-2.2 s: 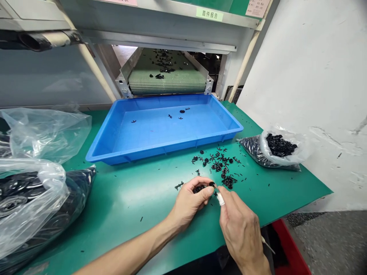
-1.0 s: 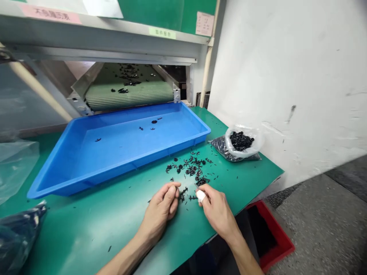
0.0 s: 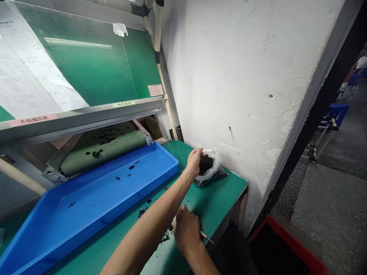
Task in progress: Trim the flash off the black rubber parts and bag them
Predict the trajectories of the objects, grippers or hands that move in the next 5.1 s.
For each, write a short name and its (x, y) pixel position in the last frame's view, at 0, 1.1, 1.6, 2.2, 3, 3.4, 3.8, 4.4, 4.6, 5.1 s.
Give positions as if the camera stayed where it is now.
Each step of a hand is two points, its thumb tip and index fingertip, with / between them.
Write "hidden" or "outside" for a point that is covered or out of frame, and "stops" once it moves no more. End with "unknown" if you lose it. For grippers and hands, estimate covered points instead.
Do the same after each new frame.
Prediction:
thin trimming tool with wooden handle: (198, 231) (207, 237) (203, 236) (182, 251) (191, 233) (178, 233) (180, 251) (177, 257) (176, 247) (184, 236)
handful of black rubber parts: hidden hidden (157, 236) (157, 235) (148, 238) (152, 239) (148, 236) (150, 239) (150, 238) (144, 238)
left hand: (203, 148)/(202, 151) (179, 196)/(182, 194) (157, 240)/(158, 233) (159, 240)/(158, 233) (150, 229)/(151, 231) (156, 231)/(163, 229) (153, 231)/(157, 227) (154, 234)/(159, 230) (153, 231)/(159, 229) (144, 231)/(149, 228)
right hand: (182, 219)/(177, 214) (192, 217)/(188, 212) (191, 224)/(184, 215) (168, 242)/(166, 237) (180, 225)/(178, 228) (170, 230)/(161, 229) (172, 241)/(164, 235) (165, 240)/(162, 246) (166, 235)/(163, 254) (171, 228)/(163, 230)

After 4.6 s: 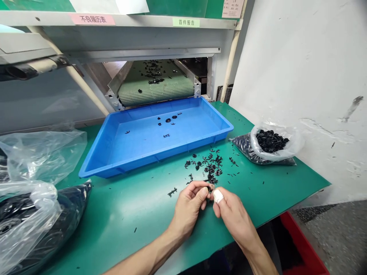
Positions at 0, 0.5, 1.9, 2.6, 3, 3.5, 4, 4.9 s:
thin trimming tool with wooden handle: (232, 211) (237, 204) (241, 221) (244, 228) (231, 212) (234, 199) (237, 199) (231, 205)
handful of black rubber parts: (203, 190) (198, 188) (199, 192) (197, 196) (194, 193) (200, 186) (196, 188) (199, 194)
left hand: (208, 186)/(210, 185) (199, 181)/(202, 181) (208, 192)/(209, 187) (212, 195)/(211, 192) (209, 191)/(209, 192) (199, 182)/(205, 181) (202, 185)/(204, 183) (208, 191)/(212, 192)
right hand: (219, 195)/(215, 209) (221, 190)/(210, 186) (222, 205)/(214, 196) (219, 204)/(212, 200) (214, 201)/(209, 211) (222, 187)/(214, 182) (225, 188)/(214, 181) (218, 196)/(205, 192)

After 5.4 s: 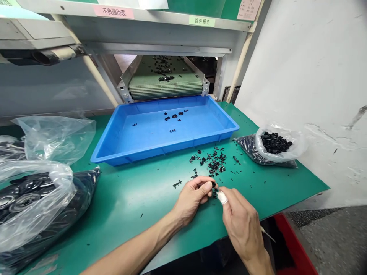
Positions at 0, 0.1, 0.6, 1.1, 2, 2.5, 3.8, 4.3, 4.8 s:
thin trimming tool with wooden handle: (245, 215) (244, 213) (243, 214) (233, 209) (233, 198) (242, 213) (236, 185) (239, 194) (236, 188)
left hand: (212, 184)/(215, 182) (213, 184)/(215, 182) (213, 184)/(215, 183) (213, 183)/(214, 183) (212, 180)/(215, 185) (212, 182)/(213, 182) (200, 172)/(204, 178) (202, 173)/(207, 179) (204, 175)/(207, 181)
right hand: (225, 197)/(217, 190) (224, 196)/(216, 189) (222, 197)/(216, 189) (223, 194)/(216, 197) (223, 188)/(207, 181) (224, 195)/(215, 194) (219, 172)/(212, 170) (224, 176)/(216, 175) (219, 174)/(215, 172)

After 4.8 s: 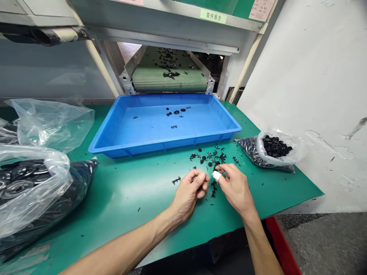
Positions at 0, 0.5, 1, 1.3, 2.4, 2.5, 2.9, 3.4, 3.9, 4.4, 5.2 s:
thin trimming tool with wooden handle: (235, 188) (226, 191) (230, 193) (242, 204) (243, 190) (242, 189) (239, 189) (236, 195) (235, 203) (237, 210) (232, 180)
right hand: (219, 174)/(215, 171) (213, 180)/(205, 176) (220, 182)/(207, 174) (225, 189)/(215, 182) (231, 176)/(223, 172) (228, 172)/(221, 166) (227, 174)/(219, 174) (225, 188)/(209, 176) (218, 188)/(210, 187) (215, 186)/(210, 180) (218, 166)/(211, 164)

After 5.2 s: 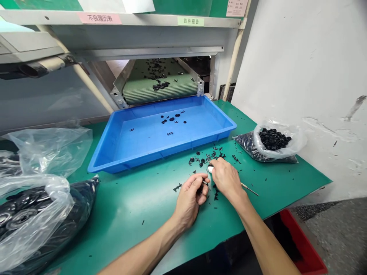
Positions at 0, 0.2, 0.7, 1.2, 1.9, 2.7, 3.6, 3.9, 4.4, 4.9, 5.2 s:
thin trimming tool with wooden handle: (233, 180) (233, 183) (238, 200) (241, 205) (243, 184) (239, 198) (235, 206) (230, 191) (228, 170) (229, 192) (236, 196)
handful of black rubber parts: (200, 188) (200, 189) (201, 182) (199, 184) (201, 185) (201, 183) (198, 185) (196, 185) stops
left hand: (202, 176)/(207, 177) (201, 174)/(206, 179) (205, 178)/(209, 175) (208, 180)/(210, 178) (203, 177)/(206, 176) (206, 178)/(210, 176) (208, 180)/(209, 185) (201, 176)/(205, 185) (203, 178)/(200, 187) (205, 178)/(210, 182) (205, 178)/(210, 181)
right hand: (217, 167)/(210, 166) (218, 171)/(208, 168) (226, 187)/(212, 176) (216, 188)/(211, 189) (230, 171)/(223, 168) (226, 186)/(212, 173) (217, 189)/(212, 198) (220, 180)/(216, 190) (212, 161)/(205, 160) (216, 182)/(208, 178) (225, 187)/(212, 175)

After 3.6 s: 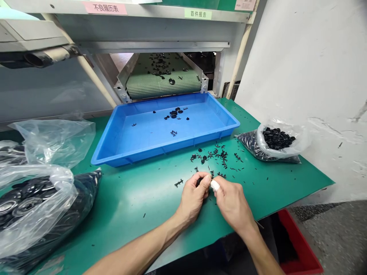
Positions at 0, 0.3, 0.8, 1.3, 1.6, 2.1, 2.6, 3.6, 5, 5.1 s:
thin trimming tool with wooden handle: (236, 202) (231, 188) (230, 167) (231, 188) (238, 193) (246, 192) (234, 193) (227, 172) (245, 199) (246, 199)
left hand: (210, 176)/(211, 181) (204, 172)/(206, 181) (205, 174)/(202, 183) (207, 174)/(212, 178) (207, 174)/(212, 177) (210, 177)/(214, 176) (211, 180)/(216, 178) (197, 169)/(199, 169) (211, 177)/(212, 174) (211, 178)/(212, 175)
right hand: (218, 186)/(213, 194) (221, 177)/(218, 186) (214, 158)/(207, 157) (218, 179)/(210, 175) (227, 183)/(214, 171) (222, 183)/(215, 182) (223, 187)/(220, 195) (210, 165)/(205, 164) (221, 185)/(212, 178) (220, 184)/(213, 179)

